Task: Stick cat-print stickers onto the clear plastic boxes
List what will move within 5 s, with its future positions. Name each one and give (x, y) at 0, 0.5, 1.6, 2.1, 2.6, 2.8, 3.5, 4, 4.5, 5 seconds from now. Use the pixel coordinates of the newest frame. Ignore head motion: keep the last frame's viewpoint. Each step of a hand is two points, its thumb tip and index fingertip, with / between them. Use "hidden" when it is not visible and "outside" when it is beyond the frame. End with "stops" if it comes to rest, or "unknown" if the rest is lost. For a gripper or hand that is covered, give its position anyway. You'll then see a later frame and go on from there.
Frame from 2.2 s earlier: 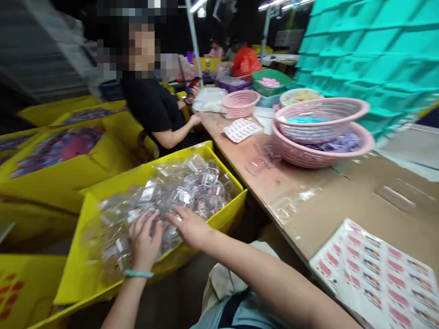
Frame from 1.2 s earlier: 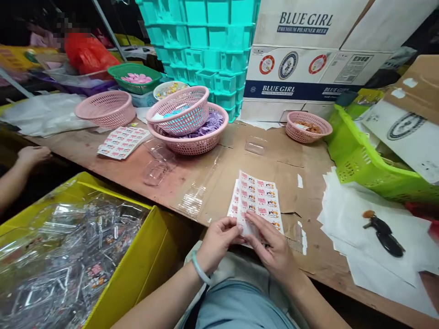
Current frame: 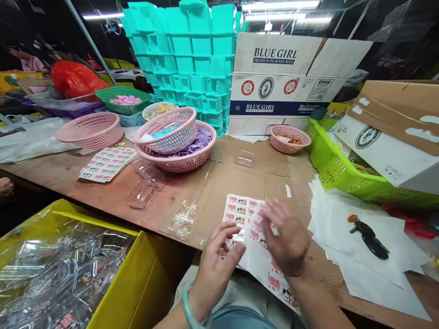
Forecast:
cat-print sticker: (264, 215) (244, 205) (247, 154) (243, 217) (237, 218) (236, 218) (256, 193) (247, 197) (243, 205) (234, 215)
clear plastic box: (244, 159) (244, 159) (236, 180) (238, 217) (239, 217) (239, 217) (232, 213) (241, 213) (237, 214) (233, 225)
left hand: (239, 243)/(241, 232) (246, 210)/(253, 215) (228, 189)/(221, 173) (228, 218)/(231, 208) (228, 217)/(233, 208) (228, 216)/(234, 208) (232, 217)/(230, 224) (232, 211)/(232, 215) (226, 215)/(225, 203) (229, 233)/(230, 214)
right hand: (265, 220)/(263, 209) (252, 205)/(248, 207) (231, 173)/(249, 160) (250, 212)/(256, 214) (240, 214)/(248, 213) (241, 214)/(249, 213) (250, 208)/(257, 185) (250, 189)/(252, 191) (251, 200)/(253, 202) (239, 212)/(240, 212)

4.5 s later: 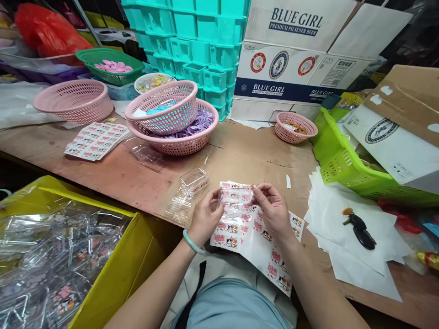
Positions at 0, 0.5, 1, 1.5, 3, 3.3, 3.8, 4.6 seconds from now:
cat-print sticker: (246, 194) (236, 203) (228, 213) (224, 214) (221, 218) (222, 219) (220, 221) (222, 227)
clear plastic box: (236, 201) (228, 213) (223, 218) (220, 218) (218, 222) (223, 222) (224, 222) (224, 229)
left hand: (226, 202)/(225, 190) (229, 221)/(231, 202) (228, 227)/(228, 203) (229, 227)/(228, 203) (219, 229)/(224, 210) (226, 234)/(228, 213) (218, 224)/(222, 207) (220, 225)/(224, 213)
right hand: (255, 189)/(256, 191) (242, 200)/(242, 201) (232, 214)/(232, 211) (225, 214)/(229, 218) (222, 216)/(229, 218) (224, 214)/(231, 217) (223, 217)/(230, 222) (222, 227)/(229, 231)

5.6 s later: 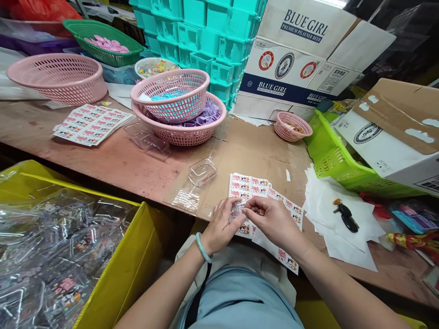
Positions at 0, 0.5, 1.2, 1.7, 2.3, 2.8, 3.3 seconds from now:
cat-print sticker: (240, 209) (239, 207) (256, 211) hidden hidden hidden hidden
clear plastic box: (238, 212) (238, 210) (253, 209) (209, 215) hidden hidden hidden
left hand: (241, 217)/(242, 202) (240, 212)/(241, 203) (244, 214)/(243, 203) (207, 231)/(194, 206) unknown
right hand: (247, 209)/(246, 215) (249, 206)/(244, 207) (267, 198)/(274, 184) (229, 202)/(223, 188) (128, 229)/(115, 192) outside (157, 151)/(157, 137)

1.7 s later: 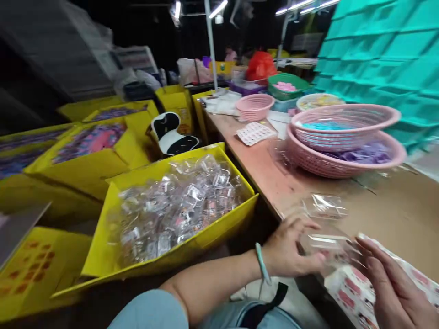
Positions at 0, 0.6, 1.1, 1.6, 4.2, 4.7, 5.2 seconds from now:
partly used cat sticker sheet: (405, 288) (405, 288) (405, 288) (405, 288) (405, 288) outside outside
full cat sticker sheet: (357, 291) (357, 291) (357, 291) (357, 291) (357, 291) (369, 269) (387, 283)
clear plastic box: (328, 250) (115, 232) hidden hidden hidden hidden hidden
clear plastic box: (283, 159) (283, 159) (283, 159) hidden (333, 193) (374, 209) (374, 209)
left hand: (323, 261)/(318, 229) (128, 230)/(110, 222) (122, 240)/(111, 226) (258, 168)/(263, 157) (327, 191)/(328, 182) (377, 296)/(388, 265) outside
right hand: (368, 262)/(357, 241) (258, 204)/(261, 179) (149, 267)/(149, 254) (289, 167)/(295, 156) outside outside outside

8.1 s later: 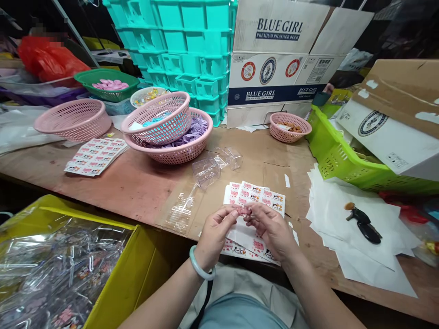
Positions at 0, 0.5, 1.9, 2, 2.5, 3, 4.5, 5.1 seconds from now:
clear plastic box: (206, 171) (209, 171) (204, 191) (211, 193) (250, 210) stops
cat-print sticker: (243, 210) (261, 185) (224, 161) (229, 165) (256, 210) (251, 212) stops
left hand: (237, 212)/(243, 212) (204, 165)/(208, 164) (197, 199)/(193, 183) (207, 202)/(206, 187) (240, 208)/(242, 199) (239, 207)/(242, 199) (238, 206)/(243, 199) (249, 215)/(245, 201)
right hand: (256, 206)/(252, 202) (256, 195)/(262, 181) (214, 173)/(219, 153) (231, 174)/(231, 166) (261, 211)/(260, 213) (255, 213)/(254, 215) (254, 213)/(252, 216) (256, 218)/(251, 217)

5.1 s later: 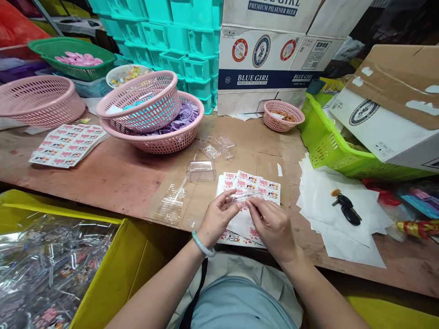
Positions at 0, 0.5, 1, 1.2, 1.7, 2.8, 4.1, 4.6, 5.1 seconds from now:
clear plastic box: (243, 199) (242, 201) (245, 195) (232, 198) (222, 203) (234, 212) (234, 207) stops
cat-print sticker: (246, 201) (245, 201) (252, 198) (239, 202) (229, 205) (237, 213) (246, 207) (239, 213) (238, 210)
left hand: (243, 204)/(239, 190) (235, 201)/(237, 189) (240, 202)/(235, 188) (222, 204)/(221, 193) (211, 208)/(210, 198) (228, 210)/(226, 201) (237, 219)/(226, 205) (237, 215)/(226, 203) (235, 215)/(226, 202)
right hand: (250, 207)/(245, 206) (250, 205)/(245, 204) (250, 197)/(261, 177) (253, 185)/(240, 184) (246, 187)/(231, 188) (256, 221)/(242, 220) (253, 205)/(255, 210) (248, 221)/(247, 224) (247, 213)/(245, 211)

